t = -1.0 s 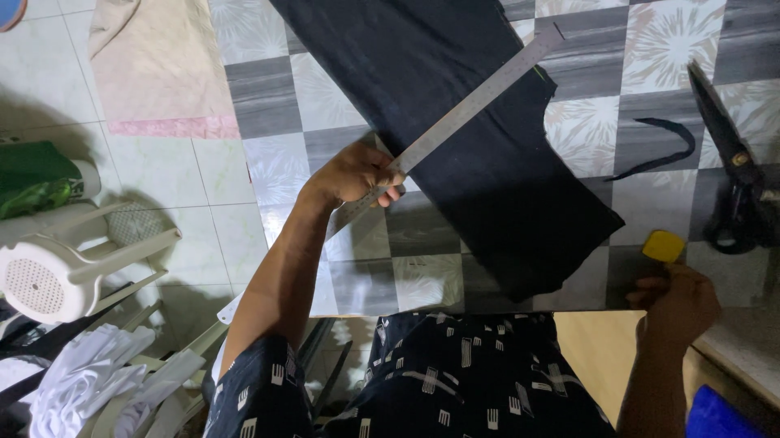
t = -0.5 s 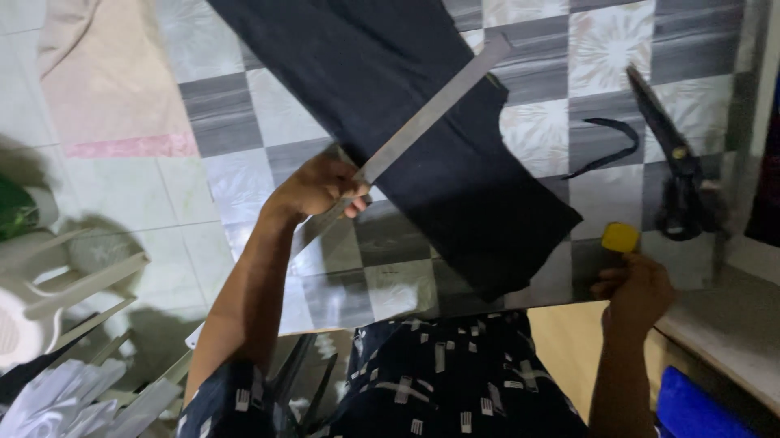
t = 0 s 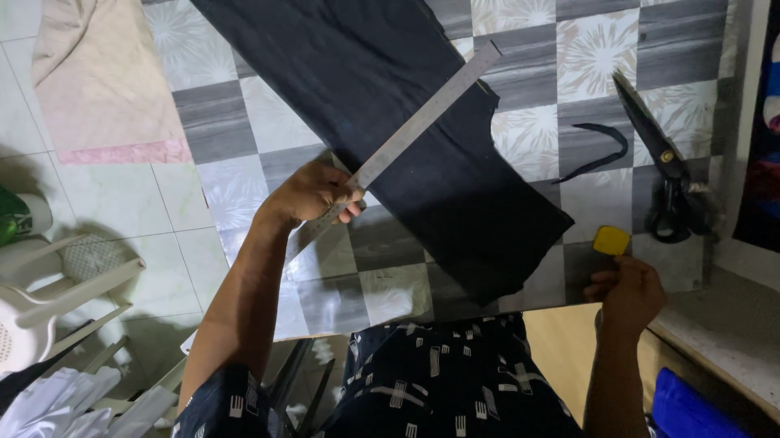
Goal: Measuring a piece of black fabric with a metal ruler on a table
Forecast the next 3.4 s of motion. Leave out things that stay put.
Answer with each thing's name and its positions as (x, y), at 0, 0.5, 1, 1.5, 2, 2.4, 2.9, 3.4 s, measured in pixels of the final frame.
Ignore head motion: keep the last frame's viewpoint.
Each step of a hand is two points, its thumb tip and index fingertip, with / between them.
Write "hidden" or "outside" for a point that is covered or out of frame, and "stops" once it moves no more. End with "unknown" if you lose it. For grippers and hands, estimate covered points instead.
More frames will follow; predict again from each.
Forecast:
long metal ruler: (390, 150) (390, 150) (391, 148) (391, 147) (389, 149) (389, 150) (389, 151) (384, 125)
left hand: (360, 193)/(361, 202) (361, 193)/(359, 202) (359, 195)/(358, 202) (361, 194)/(360, 200) (360, 194)/(359, 201) (361, 193)/(360, 201) (358, 192)/(357, 203) (396, 126)/(391, 133)

